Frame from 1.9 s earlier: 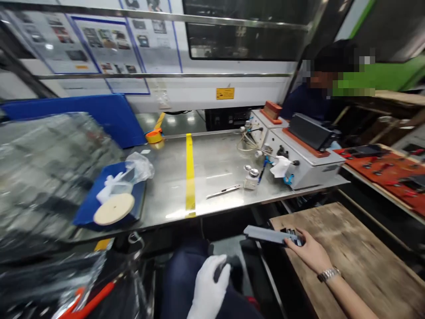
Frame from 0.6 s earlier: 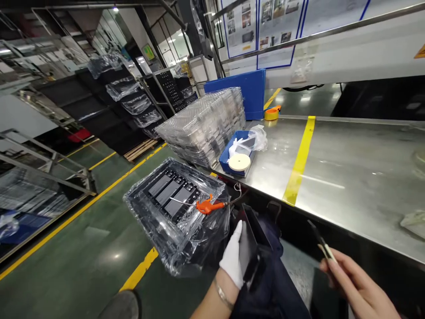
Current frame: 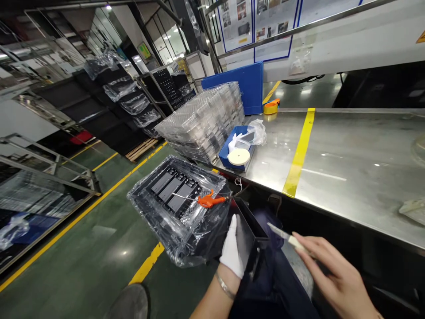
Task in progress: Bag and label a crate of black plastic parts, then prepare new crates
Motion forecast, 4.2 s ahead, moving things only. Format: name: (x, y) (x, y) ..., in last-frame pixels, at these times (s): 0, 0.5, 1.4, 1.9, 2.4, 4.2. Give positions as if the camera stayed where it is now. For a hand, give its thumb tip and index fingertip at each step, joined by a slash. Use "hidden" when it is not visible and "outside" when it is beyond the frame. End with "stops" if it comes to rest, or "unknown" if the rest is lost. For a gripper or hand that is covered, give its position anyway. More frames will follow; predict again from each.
black plastic housing part: (250, 239) (248, 235) (247, 242) (262, 266) (272, 288) (269, 290)
slim trimming knife with pale handle: (291, 240) (285, 289) (275, 285) (290, 244) (294, 246) (283, 268)
left hand: (238, 217)/(258, 215) (231, 216)/(240, 218) (233, 222)/(239, 223) (248, 239)/(269, 243) (260, 247)/(274, 259) (260, 247)/(283, 266)
right hand: (304, 258)/(296, 238) (295, 295)/(286, 292) (286, 294)/(280, 297) (275, 239)/(280, 241) (303, 254)/(303, 248) (303, 293)/(297, 271)

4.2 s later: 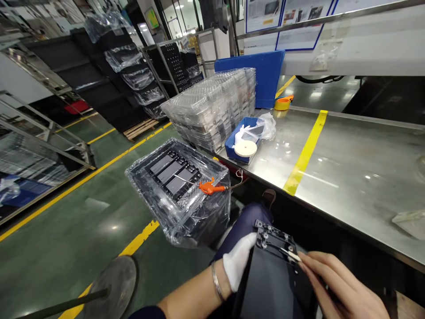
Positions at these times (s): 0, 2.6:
black plastic housing part: (272, 275) (273, 244)
slim trimming knife with pale handle: (292, 256) (308, 239)
left hand: (266, 235)/(288, 255) (272, 257)/(264, 216)
right hand: (307, 281)/(302, 260) (318, 255)/(310, 232)

